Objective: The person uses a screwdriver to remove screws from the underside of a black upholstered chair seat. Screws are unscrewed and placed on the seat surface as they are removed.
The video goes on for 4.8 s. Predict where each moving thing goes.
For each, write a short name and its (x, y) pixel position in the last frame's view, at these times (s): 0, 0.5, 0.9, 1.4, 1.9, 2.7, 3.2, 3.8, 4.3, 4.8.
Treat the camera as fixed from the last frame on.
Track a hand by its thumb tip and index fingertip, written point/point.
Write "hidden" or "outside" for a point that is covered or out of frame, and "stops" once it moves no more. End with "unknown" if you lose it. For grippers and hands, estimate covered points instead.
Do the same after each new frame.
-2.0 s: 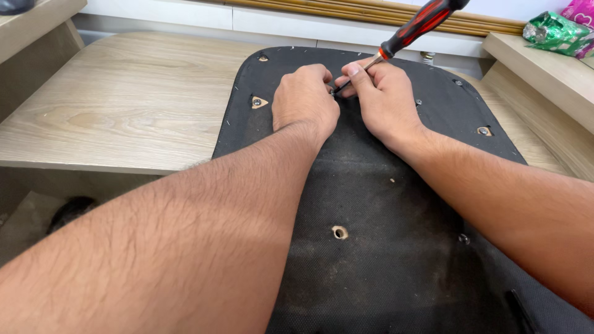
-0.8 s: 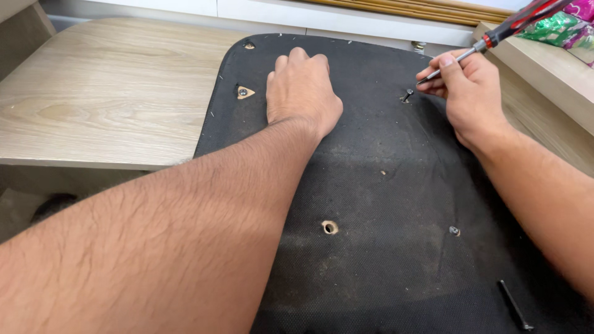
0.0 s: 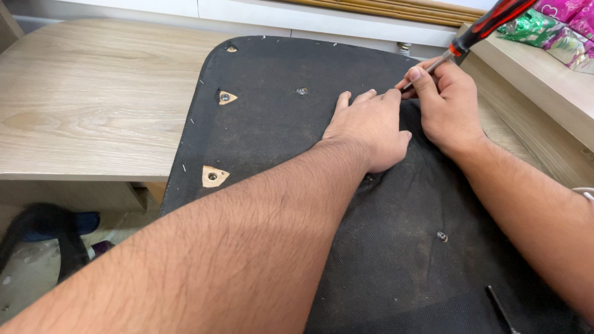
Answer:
red and black screwdriver: (461, 45) (460, 44) (459, 44) (448, 36) (440, 31) (441, 34) (438, 37) stops
right hand: (415, 70)/(409, 74) (408, 68)/(401, 76) (409, 69)/(402, 74) (411, 71)/(405, 59) (405, 66)/(404, 67) (412, 65)/(406, 66) (409, 64)/(402, 67) (409, 66)/(407, 65) (414, 67)/(403, 66) (406, 68)/(405, 73)

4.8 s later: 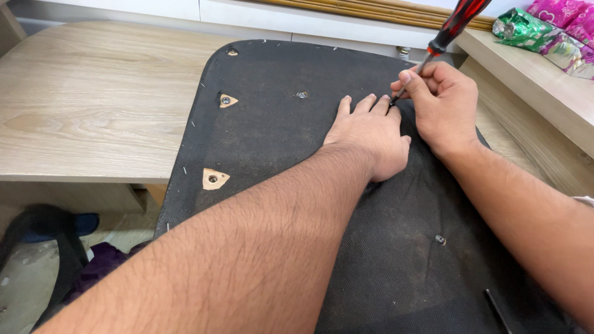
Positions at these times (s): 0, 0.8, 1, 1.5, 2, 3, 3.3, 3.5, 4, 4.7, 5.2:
red and black screwdriver: (438, 45) (467, 42) (511, 46) (498, 44) (488, 35) (483, 29) (478, 45) (455, 54) (438, 50) stops
right hand: (407, 74)/(406, 79) (431, 64)/(426, 66) (469, 49)/(466, 46) (461, 55)/(457, 53) (451, 51)/(448, 59) (452, 52)/(446, 50) (446, 64)/(439, 62) (418, 77)/(415, 74) (406, 79)/(408, 79) (404, 76)/(407, 81) (406, 78)/(402, 77)

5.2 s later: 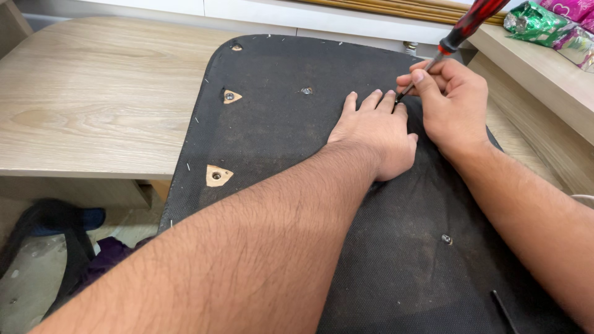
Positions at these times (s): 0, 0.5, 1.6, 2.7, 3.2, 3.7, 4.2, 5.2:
red and black screwdriver: (449, 45) (452, 44) (450, 47) (511, 39) (491, 24) (486, 21) (504, 32) (467, 59)
right hand: (417, 72)/(412, 70) (420, 71)/(414, 66) (418, 72)/(412, 66) (473, 51)/(473, 49) (460, 47)/(456, 45) (453, 47)/(450, 51) (461, 44)/(459, 50) (421, 76)/(415, 80)

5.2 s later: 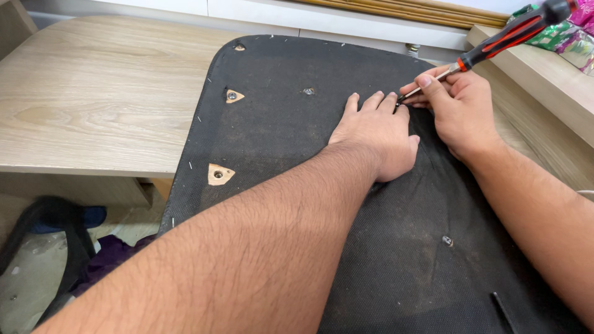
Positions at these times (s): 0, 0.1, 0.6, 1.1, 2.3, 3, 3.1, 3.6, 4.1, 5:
red and black screwdriver: (471, 58) (470, 58) (457, 53) (448, 49) stops
right hand: (424, 75)/(418, 79) (424, 77)/(417, 81) (415, 76)/(414, 79) (409, 74)/(410, 81) (419, 68)/(413, 73) (418, 69)/(415, 68) (415, 68)/(419, 71) (422, 70)/(417, 68) (418, 70)/(416, 71) (412, 66)/(413, 70)

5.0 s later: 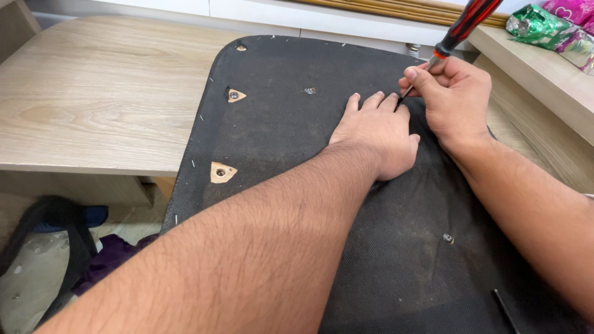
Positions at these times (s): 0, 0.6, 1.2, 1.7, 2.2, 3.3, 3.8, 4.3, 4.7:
red and black screwdriver: (445, 47) (451, 49) (447, 47) (446, 38) (447, 47) (561, 85) (556, 76) (538, 70) (535, 72)
left hand: (416, 136)/(399, 109) (416, 136)/(400, 108) (415, 137)/(399, 109) (416, 135)/(399, 108) (416, 136)/(399, 109) (412, 144)/(404, 114) (420, 161)/(406, 121) (421, 163)/(406, 120) (423, 165)/(407, 121)
right hand: (412, 68)/(412, 72) (429, 64)/(435, 47) (427, 52)/(421, 52) (425, 38)/(419, 51) (431, 47)/(419, 48) outside/(555, 88) (572, 65)/(552, 77) (569, 59)/(533, 78) (574, 56)/(529, 82)

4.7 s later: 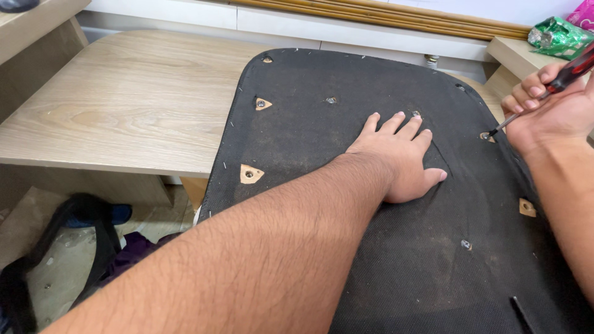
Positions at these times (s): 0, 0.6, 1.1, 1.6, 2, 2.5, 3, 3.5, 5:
red and black screwdriver: (557, 84) (540, 65) (420, 82) (375, 78) (376, 81) (375, 82) (375, 83) (375, 83) (487, 61)
left hand: (442, 172)/(426, 131) (444, 165)/(422, 125) (418, 93)/(406, 103) (376, 89)/(358, 95) (379, 89)/(358, 97) (379, 88)/(359, 99) (378, 90)/(357, 99) (379, 89)/(358, 98) (421, 145)/(406, 116)
right hand: outside/(551, 94) (591, 39)/(534, 67) (456, 80)/(437, 79) (420, 111)/(423, 108) (416, 111)/(425, 114) (418, 109)/(421, 108) (416, 110)/(422, 111) (417, 110)/(420, 110) (507, 38)/(517, 29)

